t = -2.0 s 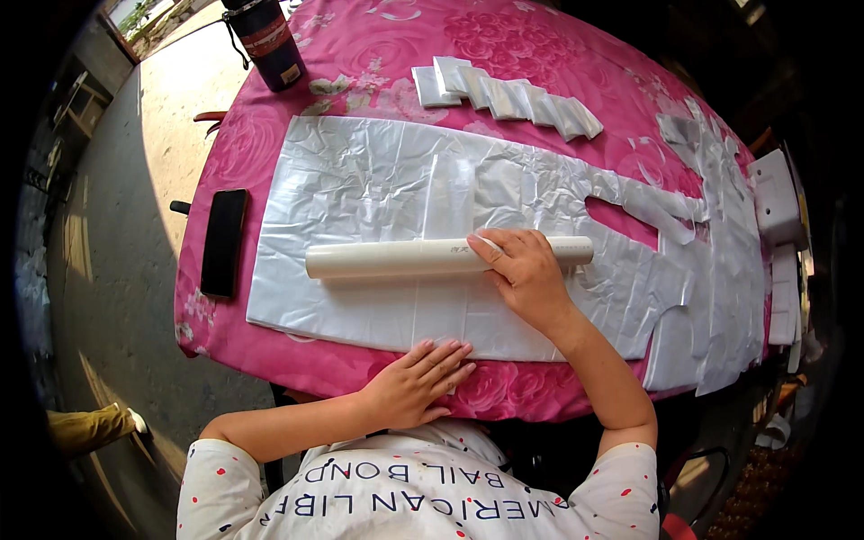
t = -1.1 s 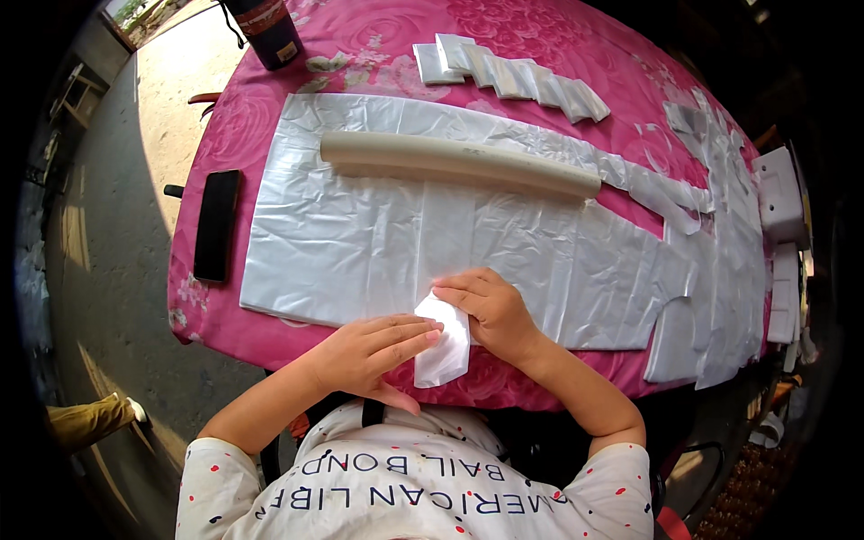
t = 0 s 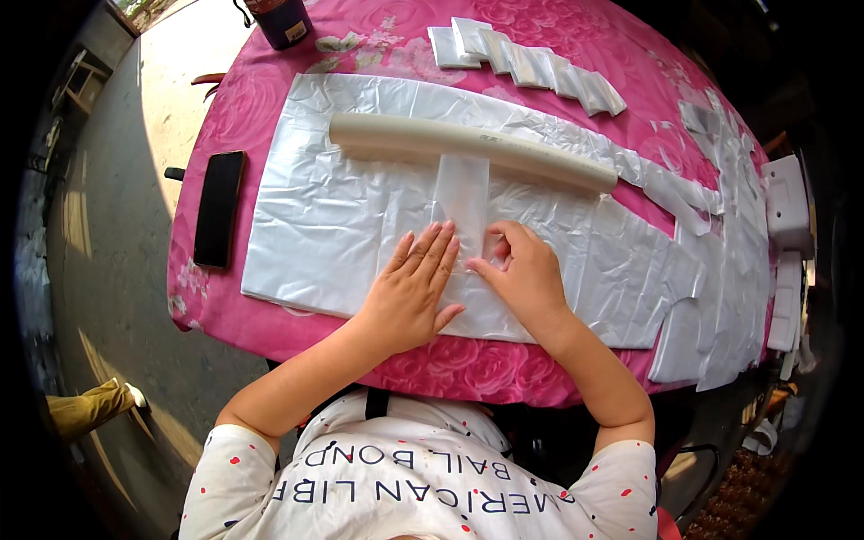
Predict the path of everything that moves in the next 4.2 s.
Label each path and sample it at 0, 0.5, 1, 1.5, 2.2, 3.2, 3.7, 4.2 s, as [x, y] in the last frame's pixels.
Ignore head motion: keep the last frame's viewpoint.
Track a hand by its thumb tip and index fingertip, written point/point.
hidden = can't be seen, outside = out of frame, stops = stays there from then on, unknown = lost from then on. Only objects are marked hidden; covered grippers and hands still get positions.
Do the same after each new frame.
folded white plastic bag: [460, 229] [462, 229] [457, 283] [463, 272] [475, 240] [444, 253] [549, 154] [612, 94]
right hand: [479, 261]/[490, 239] [491, 246]/[470, 219] [479, 303]/[467, 293] [482, 295]/[479, 282] [483, 244]/[490, 268] [390, 287]/[404, 226] [349, 398]/[334, 368] [617, 94]/[619, 90]

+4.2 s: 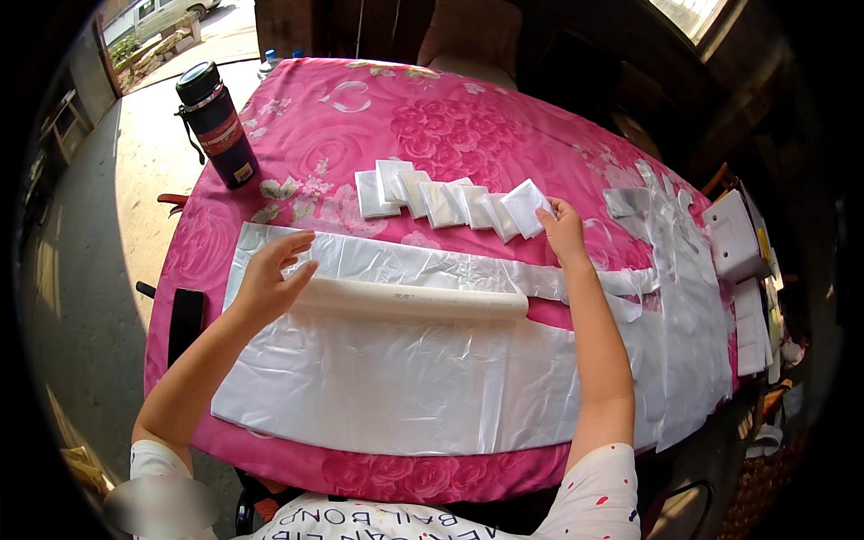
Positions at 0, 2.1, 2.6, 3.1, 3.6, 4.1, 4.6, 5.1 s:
bunch of folded white bags: [450, 201] [400, 389] [387, 361] [314, 124] [312, 122] [314, 127] stops
left hand: [312, 271]/[310, 240] [413, 430]/[369, 342] [389, 374]/[372, 328] [312, 121]/[315, 139] [290, 108]/[307, 125] [290, 126]/[293, 143] [294, 138]/[298, 148] [316, 271]/[298, 224]
right hand: [531, 208]/[534, 201] [381, 411]/[419, 337] [368, 381]/[379, 331] [311, 129]/[311, 139] [318, 115]/[334, 123] [341, 112]/[349, 120] [342, 147]/[369, 123] [347, 174]/[370, 135]

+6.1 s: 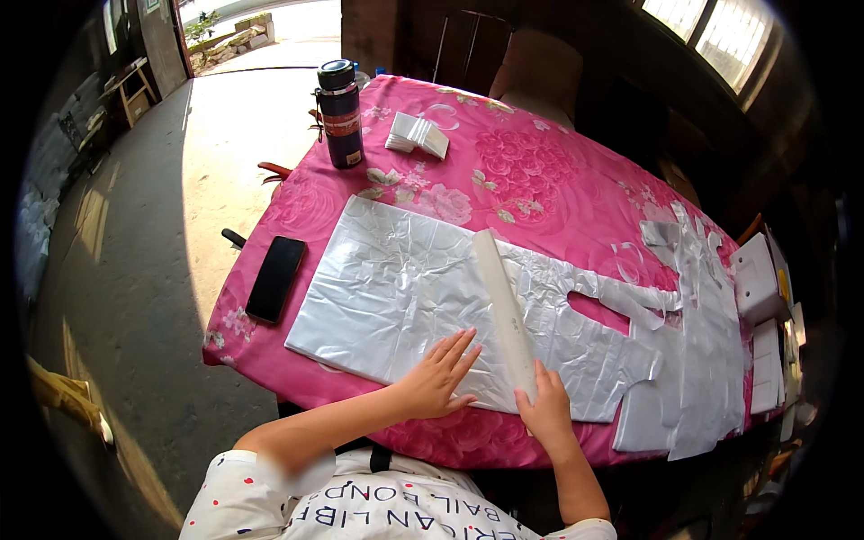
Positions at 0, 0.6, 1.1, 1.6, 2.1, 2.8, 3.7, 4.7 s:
white plastic pipe: [509, 324] [491, 338] [512, 364] [522, 363] [517, 367] [541, 378] [535, 378] [533, 376]
white plastic vest bag: [439, 304] [439, 304] [520, 342] [476, 328] [435, 323] [453, 316] [480, 313] [459, 310]
left hand: [473, 397]/[477, 344] [491, 398]/[505, 347] [523, 426]/[532, 386] [546, 397]/[544, 358] [360, 302]/[362, 297] [534, 360]/[548, 327] [520, 369]/[531, 334] [539, 290]/[537, 271]
right hand: [516, 392]/[538, 360] [535, 380]/[547, 348] [667, 393]/[672, 387] [553, 384]/[558, 374] [486, 438]/[517, 437] [510, 451]/[526, 451] [684, 276]/[682, 264] [522, 382]/[533, 350]

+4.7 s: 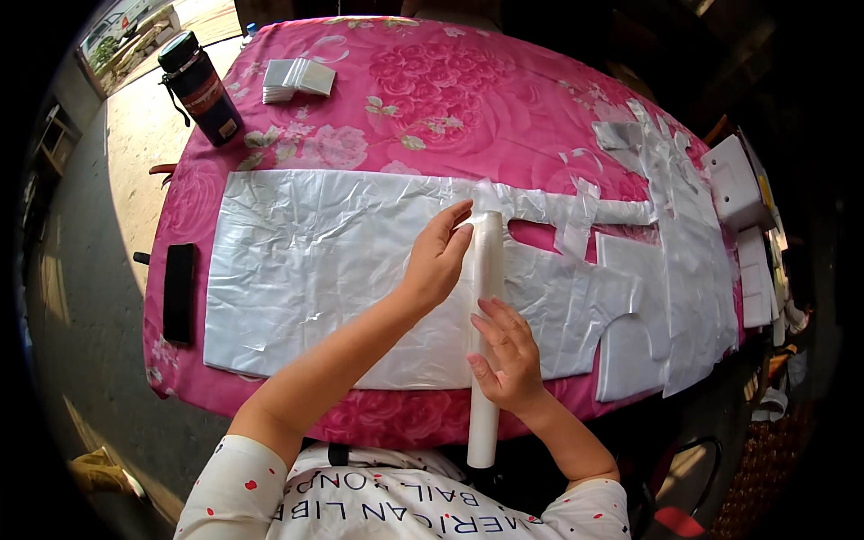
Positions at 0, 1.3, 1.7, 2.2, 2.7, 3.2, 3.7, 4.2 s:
white plastic pipe: [486, 335] [286, 306] [256, 312] [294, 289] [323, 315] [322, 378] [321, 393] [352, 445]
white plastic vest bag: [391, 263] [275, 258] [245, 262] [281, 241] [329, 274] [334, 336] [338, 348] [430, 281]
left hand: [469, 231]/[466, 204] [252, 397]/[230, 359] [275, 417]/[240, 371] [318, 424]/[320, 381] [297, 383]/[318, 382] [297, 435]/[308, 443] [293, 448]/[313, 437] [282, 465]/[291, 435]
right hand: [465, 355]/[471, 315] [249, 328]/[235, 294] [235, 289]/[260, 241] [241, 321]/[264, 270] [283, 347]/[303, 313] [382, 233]/[390, 234] [389, 254]/[396, 259] [486, 196]/[486, 201]

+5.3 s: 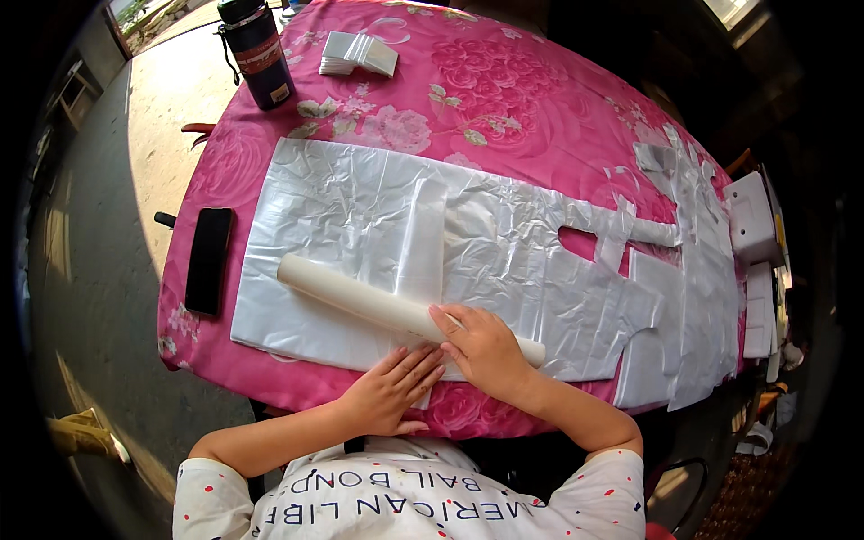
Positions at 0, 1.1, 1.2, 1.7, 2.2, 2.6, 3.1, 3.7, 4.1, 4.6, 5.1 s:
white plastic pipe: [409, 315] [430, 199] stops
white plastic vest bag: [423, 277] [419, 311] [419, 309] [419, 300] [423, 272] [424, 273] [421, 309] [427, 291] [433, 290] [414, 287] [429, 190]
left hand: [431, 425]/[438, 364] [400, 402]/[415, 345] [395, 377]/[412, 323] [393, 328]/[400, 290] [424, 346]/[418, 290] [406, 312]/[420, 283] [396, 346]/[415, 311] [418, 309]/[423, 261] [454, 336]/[428, 256] [360, 385]/[367, 369] [322, 434]/[325, 422]
right hand: [447, 344]/[433, 306] [429, 347]/[413, 323] [427, 345]/[414, 321] [438, 318]/[436, 311] [439, 301]/[452, 270] [456, 286]/[437, 265] [444, 326]/[439, 318] [439, 288]/[446, 303] [443, 293]/[450, 300] [378, 297]/[382, 252] [324, 428]/[314, 411]

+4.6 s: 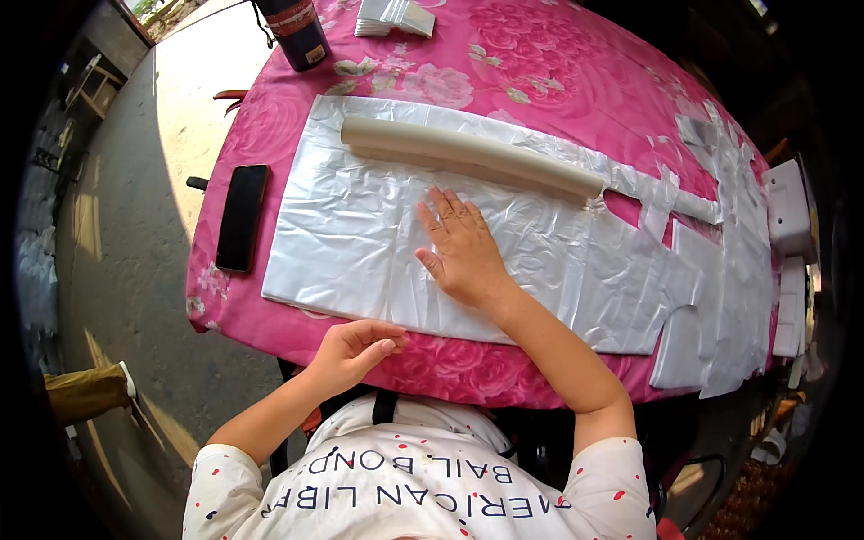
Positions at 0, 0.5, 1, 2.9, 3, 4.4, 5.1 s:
white plastic pipe: [474, 154] [474, 154] [474, 154] [539, 268] [540, 269] [569, 283] [574, 285]
white plastic vest bag: [456, 240] [472, 142] [482, 69] [487, 80] stops
white plastic vest bag: [499, 229] [499, 229] [499, 229] [499, 229] [609, 257] [457, 241] [473, 221]
left hand: [394, 346]/[402, 330] [350, 397]/[354, 385] [363, 360]/[366, 327] [540, 343]/[548, 264] [538, 343]/[548, 263] [378, 254]/[382, 250] [528, 285]/[548, 232]
right hand: [417, 253]/[423, 207] [353, 390]/[344, 372] [490, 78]/[489, 83] [678, 250]/[686, 237] [663, 258]/[673, 241] [530, 385]/[565, 377] [537, 391]/[557, 380]

